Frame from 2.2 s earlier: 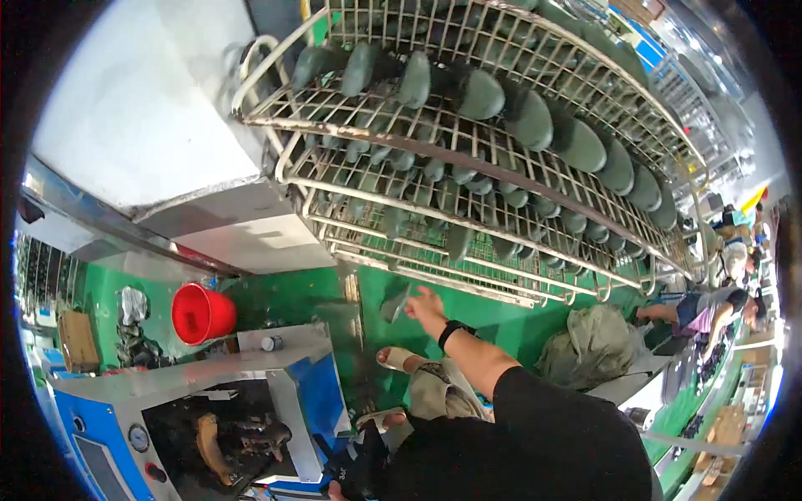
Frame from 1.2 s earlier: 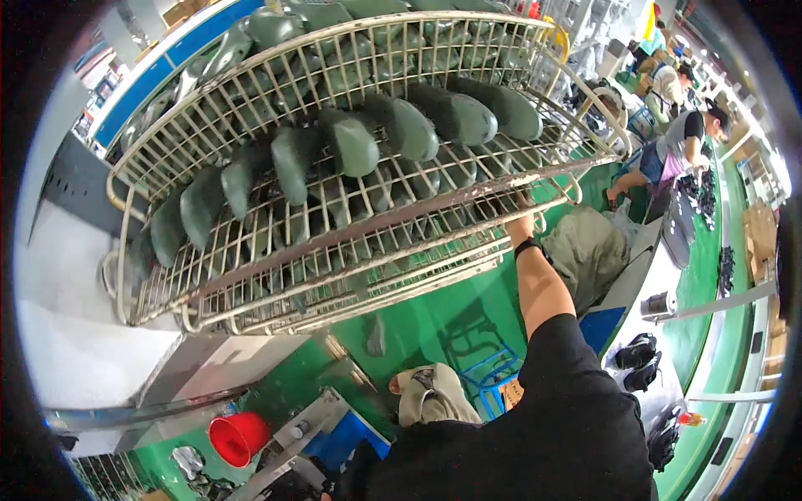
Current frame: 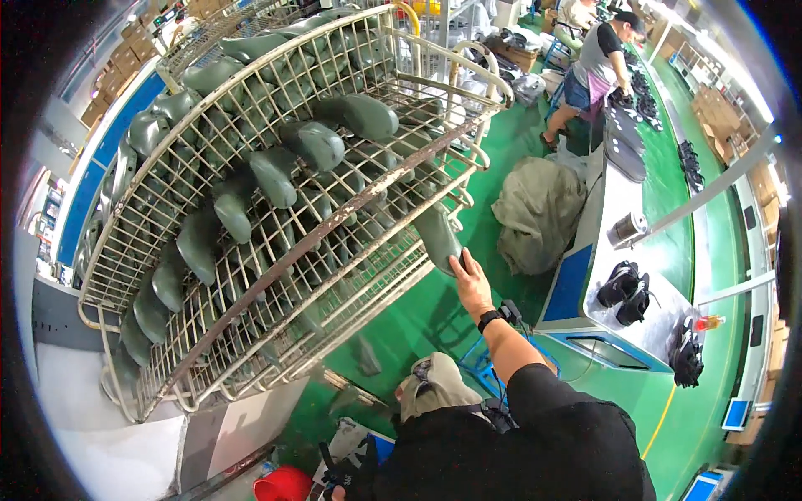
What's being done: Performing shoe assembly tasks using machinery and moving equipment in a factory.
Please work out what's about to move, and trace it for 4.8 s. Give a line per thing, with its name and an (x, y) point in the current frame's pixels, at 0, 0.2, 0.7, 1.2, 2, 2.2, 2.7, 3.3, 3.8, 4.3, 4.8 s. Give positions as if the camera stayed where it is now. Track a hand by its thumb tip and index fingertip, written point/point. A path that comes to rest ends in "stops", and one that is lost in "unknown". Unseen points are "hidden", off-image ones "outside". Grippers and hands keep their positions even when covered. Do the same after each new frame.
green shoe last: (437, 235) (437, 236) (449, 191) hidden hidden hidden hidden hidden hidden hidden hidden
pair of black and white sneakers: (355, 473) (355, 475) (374, 477) outside outside outside (651, 386) hidden hidden hidden hidden
left hand: (341, 497)/(337, 487) (341, 499)/(339, 489) (353, 495)/(358, 493) outside outside outside (642, 380)/(648, 363) outside outside outside outside
right hand: (464, 277)/(450, 258) (462, 280)/(450, 260) (459, 202)/(453, 194) (371, 300)/(373, 303) (374, 438)/(373, 436) (378, 454)/(370, 451) (355, 437)/(346, 435) outside outside stops

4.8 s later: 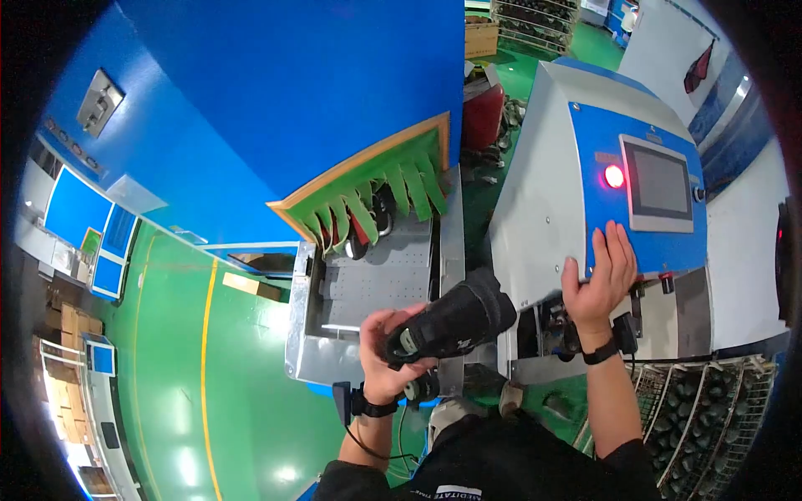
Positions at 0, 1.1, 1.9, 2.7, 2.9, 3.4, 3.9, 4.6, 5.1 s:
black and white sneaker: (451, 323) (484, 455) (315, 359) (309, 359) (309, 359) (309, 359) (309, 359) (309, 359) hidden
black and white sneaker: (356, 242) (356, 242) (356, 242) (373, 291) (410, 351) (406, 393) (346, 391) (342, 368) hidden
left hand: (436, 360)/(392, 310) (404, 423)/(434, 407) (316, 343)/(314, 345) (340, 315)/(349, 327) (363, 410)/(368, 393) (356, 405)/(372, 394) (340, 393)/(361, 383) (337, 395)/(346, 387) (367, 373)/(352, 364)
right hand: (576, 256)/(602, 227) (499, 460)/(514, 432) (589, 250)/(606, 216) (581, 268)/(600, 238) (531, 348)/(528, 318) (442, 368)/(438, 358) (370, 410)/(359, 383) (461, 418)/(461, 411) (525, 409)/(524, 408)

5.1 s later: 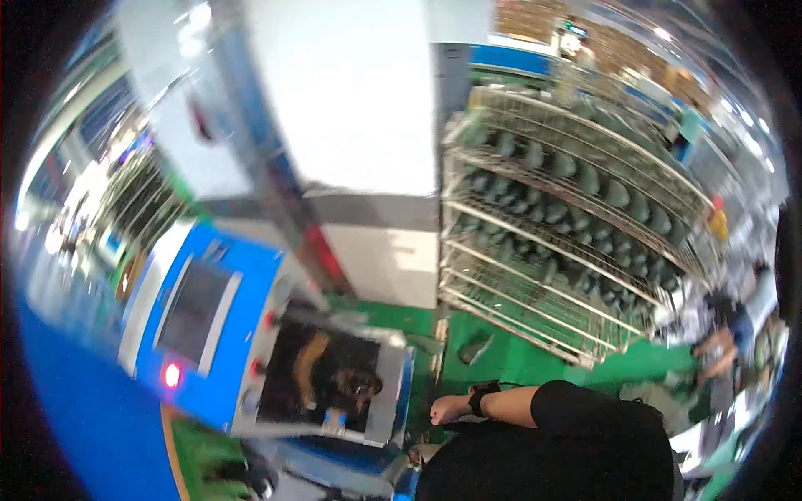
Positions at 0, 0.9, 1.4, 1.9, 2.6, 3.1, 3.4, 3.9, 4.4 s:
wire cart loaded with shoe lasts: (564, 225) (564, 225) (564, 225) (560, 222) (572, 203) (569, 195) stops
left hand: outside (449, 309)/(440, 307) (533, 211)/(532, 198) (546, 182)/(537, 187) (568, 172)/(557, 185) (548, 203)/(539, 218) (559, 217)/(551, 231) (591, 219)/(581, 231) (617, 230)/(604, 237)
right hand: (435, 422)/(438, 418) (569, 345)/(568, 343) (681, 283)/(674, 286) (683, 295)/(680, 296) (671, 243)/(677, 247) (668, 230)/(675, 231) (672, 228)/(678, 229) (665, 222)/(673, 222) (666, 214)/(668, 215)

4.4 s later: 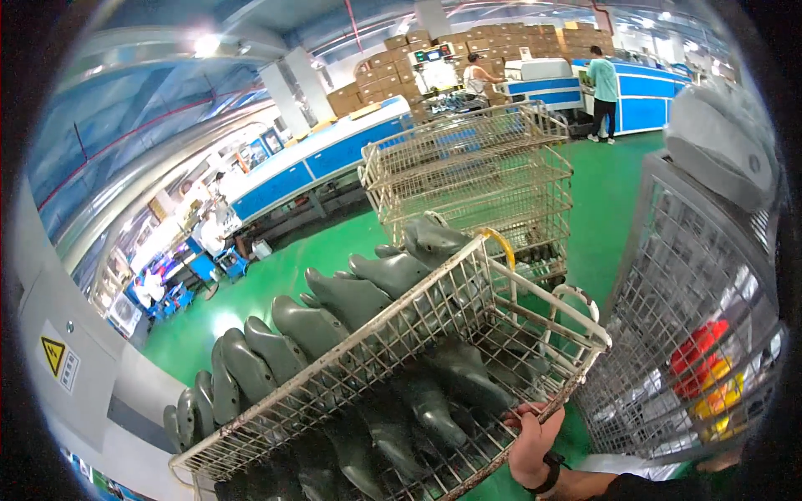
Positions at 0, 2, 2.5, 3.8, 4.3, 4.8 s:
wire cart loaded with shoe lasts: (382, 388) (346, 350) (355, 303) (448, 227) (473, 213) (491, 169)
left hand: outside (481, 456)/(477, 470) (452, 378)/(456, 402) (422, 338)/(425, 348) (415, 328)/(419, 337) (420, 236)/(416, 243)
right hand: (533, 410)/(548, 395) (425, 261)/(429, 260) (389, 265)/(392, 263) (625, 234)/(625, 229) unknown

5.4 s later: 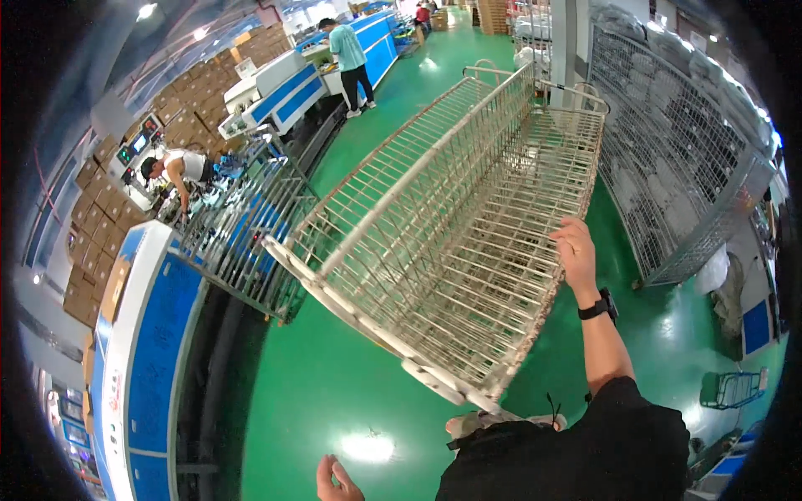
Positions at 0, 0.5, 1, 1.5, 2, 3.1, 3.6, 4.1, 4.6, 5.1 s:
empty wire cart: (457, 238) (458, 234) (490, 243) (537, 254) (588, 305) (560, 247) (583, 279) (599, 245) (635, 327) (677, 397)
left hand: (334, 466)/(328, 461) (255, 395)/(264, 396) (261, 295)/(271, 294) (322, 312)/(343, 321) (340, 231)/(344, 241) (426, 122)/(433, 131) (496, 100)/(500, 109) (563, 81)/(561, 92) (636, 127)/(633, 136) (719, 209)/(710, 213)
right hand: (558, 241)/(553, 242) (557, 361)/(556, 329) (547, 401)/(565, 389) (636, 422)/(644, 413) (446, 445)/(461, 438) (500, 356)/(512, 355) (441, 163)/(450, 180) (425, 144)/(428, 153) (514, 214)/(511, 223) (642, 372)/(630, 374)

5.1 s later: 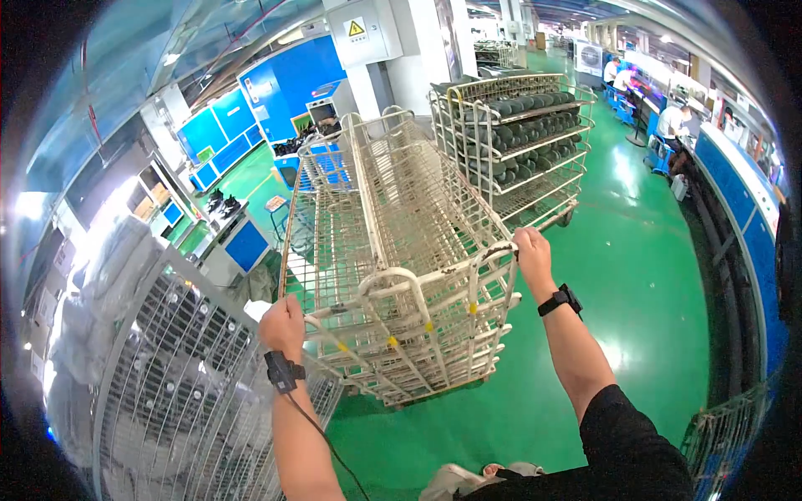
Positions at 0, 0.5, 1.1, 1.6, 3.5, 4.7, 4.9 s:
empty wire cart: (395, 257) (369, 196) (347, 142) (318, 141) (280, 155) (315, 145) (315, 145)
left hand: (289, 296)/(292, 312) (308, 213)/(306, 224) (266, 196)/(266, 206) (234, 182)/(238, 188) (236, 176)/(239, 174) (289, 165)/(289, 171) (295, 162)/(295, 168)
right hand: (520, 231)/(518, 243) (476, 166)/(480, 178) (421, 190)/(426, 200) (312, 194)/(317, 193) (293, 184)/(301, 179) (300, 202)/(307, 199) (322, 190)/(327, 190)

